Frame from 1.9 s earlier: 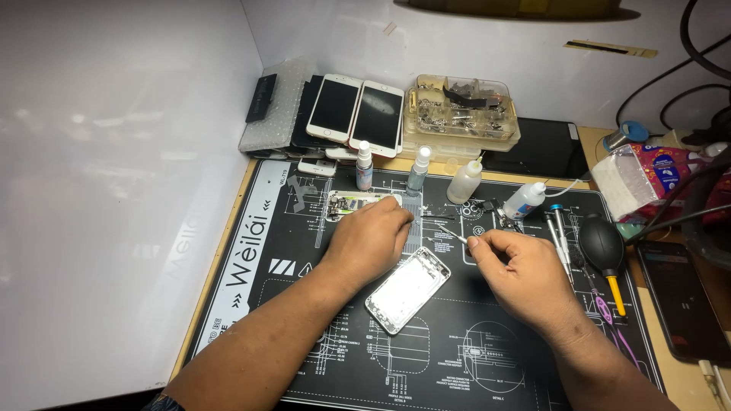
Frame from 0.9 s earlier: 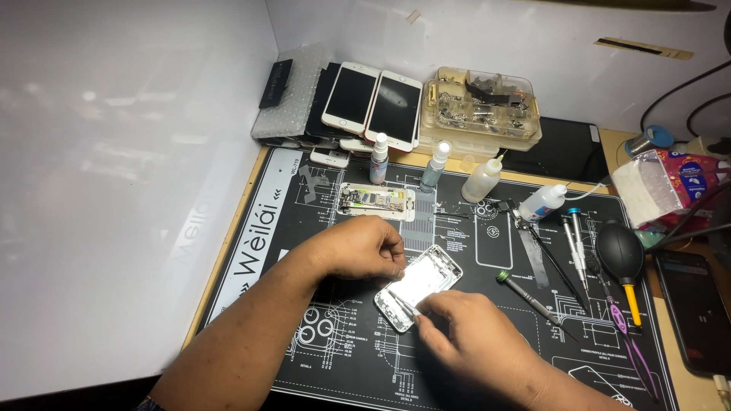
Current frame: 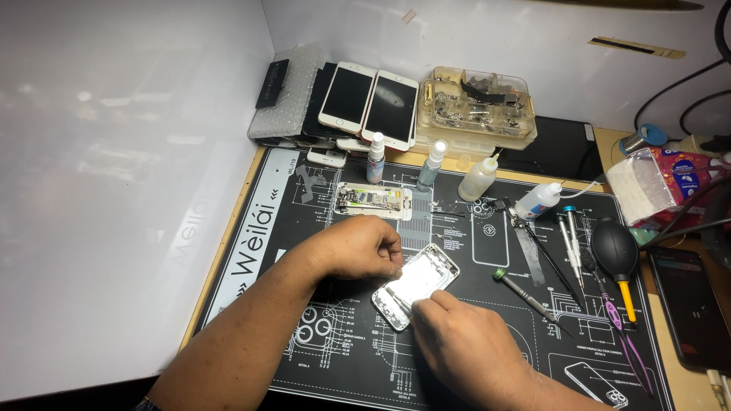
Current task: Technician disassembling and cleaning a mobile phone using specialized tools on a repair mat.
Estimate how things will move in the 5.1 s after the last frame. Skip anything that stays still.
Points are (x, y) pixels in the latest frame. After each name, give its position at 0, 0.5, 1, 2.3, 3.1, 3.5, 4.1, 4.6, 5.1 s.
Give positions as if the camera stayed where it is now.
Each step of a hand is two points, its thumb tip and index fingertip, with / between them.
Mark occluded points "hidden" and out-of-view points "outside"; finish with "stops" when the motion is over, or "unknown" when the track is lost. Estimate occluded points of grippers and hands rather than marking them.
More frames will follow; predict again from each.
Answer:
silver screwdriver with red cap: (409, 308) (407, 308) (411, 307) (412, 307) (413, 306) (413, 307) (411, 301) (458, 258) (457, 257)
left hand: (393, 275)/(394, 271) (393, 275)/(393, 271) (393, 276)/(393, 271) (394, 276)/(395, 272) (394, 276)/(395, 271) (394, 276)/(396, 271) (395, 275)/(396, 270) (421, 240)/(423, 223) (428, 228)/(433, 233)
right hand: (417, 324)/(435, 330) (407, 316)/(432, 328) (404, 318)/(429, 324) (407, 317)/(432, 325) (418, 312)/(438, 321) (411, 312)/(440, 319) (416, 308)/(438, 313) (467, 247)/(460, 276) (467, 241)/(466, 278)

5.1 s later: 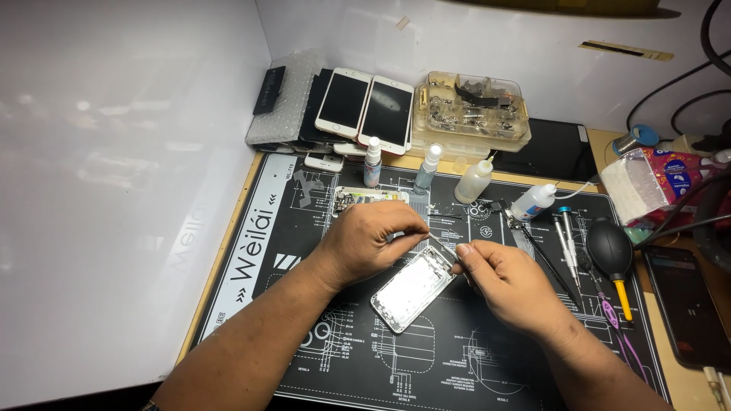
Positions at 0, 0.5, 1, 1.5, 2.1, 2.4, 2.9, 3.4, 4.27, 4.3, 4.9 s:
silver phone housing: (412, 289) (412, 289) (412, 289) (412, 289) (412, 289) (412, 289) (424, 290) (434, 299) stops
silver screwdriver with red cap: (455, 258) (482, 233) (483, 234) (495, 230) (499, 228) (520, 258) (531, 278) (531, 278) hidden hidden hidden
black tweezers: (551, 268) (551, 268) (551, 268) (551, 268) (551, 268) (551, 268) (551, 268) (542, 246) (451, 264) stops
left hand: (425, 230)/(431, 234) (413, 228)/(417, 222) (412, 225)/(415, 222) (407, 224)/(412, 223) (413, 221)/(418, 217) (415, 244)/(400, 248) (421, 344)/(428, 261) (397, 330)/(416, 263) (398, 319)/(406, 268) stops
right hand: (464, 242)/(464, 279) (498, 228)/(488, 254) (502, 228)/(492, 253) (509, 225)/(503, 249) (508, 232)/(516, 256) (524, 265)/(542, 277) (559, 257)/(563, 266) (550, 268)/(555, 247) (460, 274)/(453, 268) stops

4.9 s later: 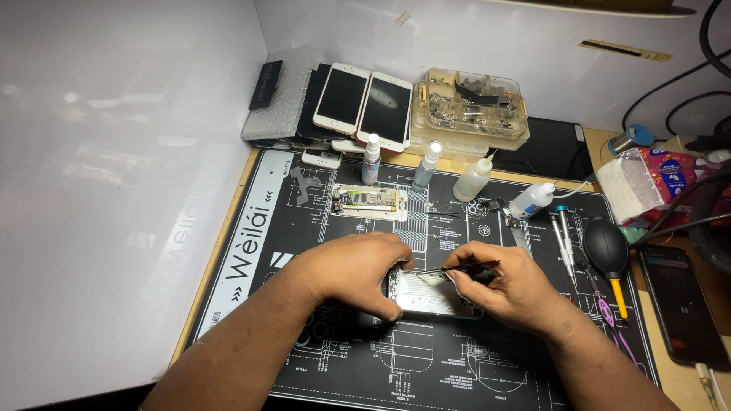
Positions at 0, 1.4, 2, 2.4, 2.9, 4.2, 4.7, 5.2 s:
silver phone housing: (433, 293) (430, 299) (431, 299) (431, 299) (433, 303) (434, 300) (409, 299) (403, 298)
silver screwdriver with green cap: (530, 299) (530, 299) (530, 299) (530, 299) (530, 299) (530, 299) (530, 299) (513, 285)
black tweezers: (457, 268) (491, 227) (489, 227) (492, 227) (494, 226) hidden (541, 254) hidden
left hand: (396, 319)/(403, 268) (390, 322)/(405, 262) (392, 322)/(405, 263) (390, 319)/(405, 262) (456, 297)/(451, 231) (425, 277)/(419, 277) (386, 277)/(391, 277) (397, 270)/(398, 270)
right hand: (455, 275)/(449, 272) (479, 231)/(477, 227) (481, 231)/(478, 227) (487, 232)/(484, 226) (488, 233)/(484, 228) (556, 256)/(562, 251) (553, 268)/(554, 269) (511, 295)/(527, 293)

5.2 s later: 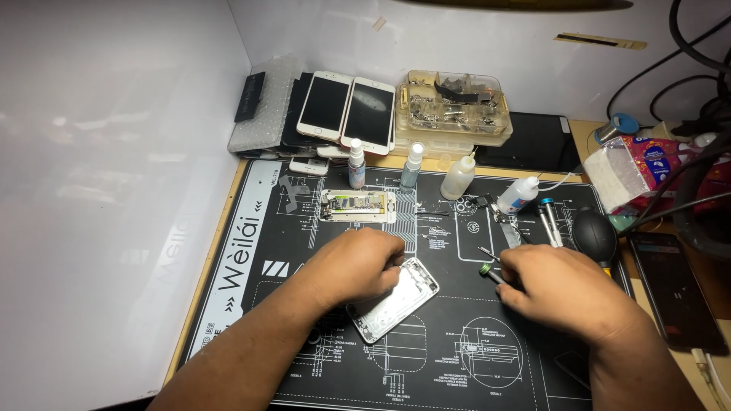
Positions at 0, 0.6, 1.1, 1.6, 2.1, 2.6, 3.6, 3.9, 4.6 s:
silver phone housing: (393, 299) (380, 294) stops
silver screwdriver with red cap: (496, 258) (496, 258) (496, 258) (496, 258) (511, 269) (509, 268) (512, 265) (508, 255) (501, 255)
silver screwdriver with green cap: (498, 280) (481, 240) (469, 263) (523, 286) (516, 300) stops
left hand: (387, 271)/(388, 272) (376, 265)/(380, 257) (374, 264)/(382, 253) (370, 262)/(384, 258) (373, 252)/(385, 255) stops
right hand: (502, 290)/(518, 287) (486, 245)/(481, 237) (462, 268)/(465, 265) (536, 298)/(530, 291) (514, 285)/(530, 279) (513, 275)/(527, 276) (518, 272)/(531, 277) (519, 266)/(525, 268) (517, 269)/(525, 269)

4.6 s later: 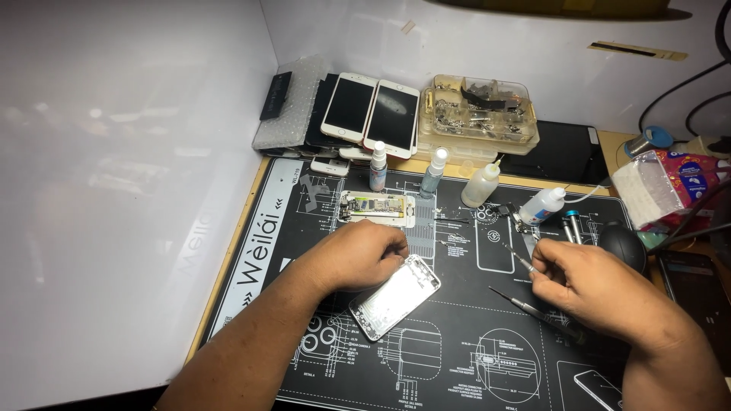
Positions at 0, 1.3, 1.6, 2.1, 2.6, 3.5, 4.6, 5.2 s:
silver phone housing: (394, 297) (383, 319) (377, 314) (377, 313) (401, 306) (430, 317) (438, 287) (436, 287)
silver screwdriver with red cap: (530, 267) (523, 280) (528, 282) (529, 283) (528, 283) (524, 278) (504, 253) (500, 249)
left hand: (395, 255)/(401, 260) (358, 269)/(354, 275) (366, 270)/(356, 269) (377, 269)/(361, 268) (375, 260)/(385, 249) (416, 289)/(428, 261) (443, 320)/(427, 255) (399, 266)/(396, 254)
right hand: (538, 281)/(546, 281) (534, 289)/(542, 292) (540, 289)/(545, 292) (538, 294)/(546, 292) (540, 292)/(546, 292) (534, 285)/(541, 287) (518, 259)/(501, 246) (500, 250)/(494, 244)

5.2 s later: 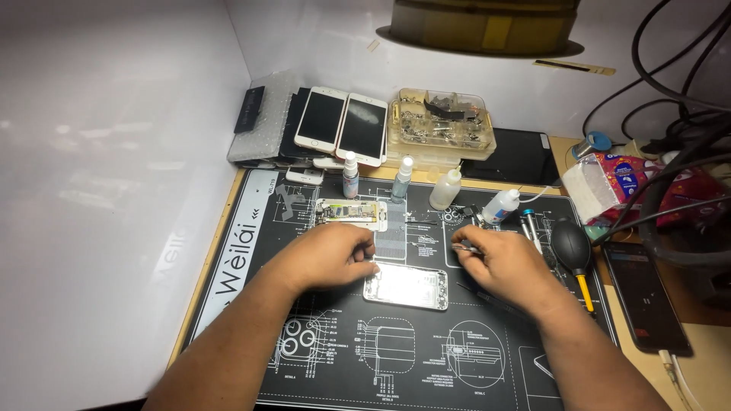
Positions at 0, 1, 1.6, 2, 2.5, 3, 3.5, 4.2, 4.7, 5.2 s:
silver phone housing: (405, 285) (406, 288) (407, 289) (409, 290) (409, 290) (402, 298) (400, 289) (395, 285) (391, 296) (388, 300)
silver screwdriver with red cap: (464, 248) (435, 242) (448, 245) (454, 248) (466, 246) (446, 243) (459, 236) (426, 279) (507, 266) (518, 285)
left hand: (370, 268)/(368, 256) (377, 272)/(380, 252) (377, 267)/(383, 247) (417, 256)/(423, 243) (395, 249)/(401, 244) (387, 279)/(392, 272) (382, 269)/(386, 263) (387, 264)/(386, 265) (388, 271)/(379, 274) (386, 280)/(382, 278)
right hand: (463, 248)/(458, 243) (442, 246)/(441, 240) (449, 245)/(454, 242) (438, 250)/(433, 257) (461, 251)/(466, 248) (451, 248)/(453, 244) (460, 249)/(460, 219) (433, 289)/(439, 284) (510, 273)/(512, 268) (530, 260)/(539, 262)

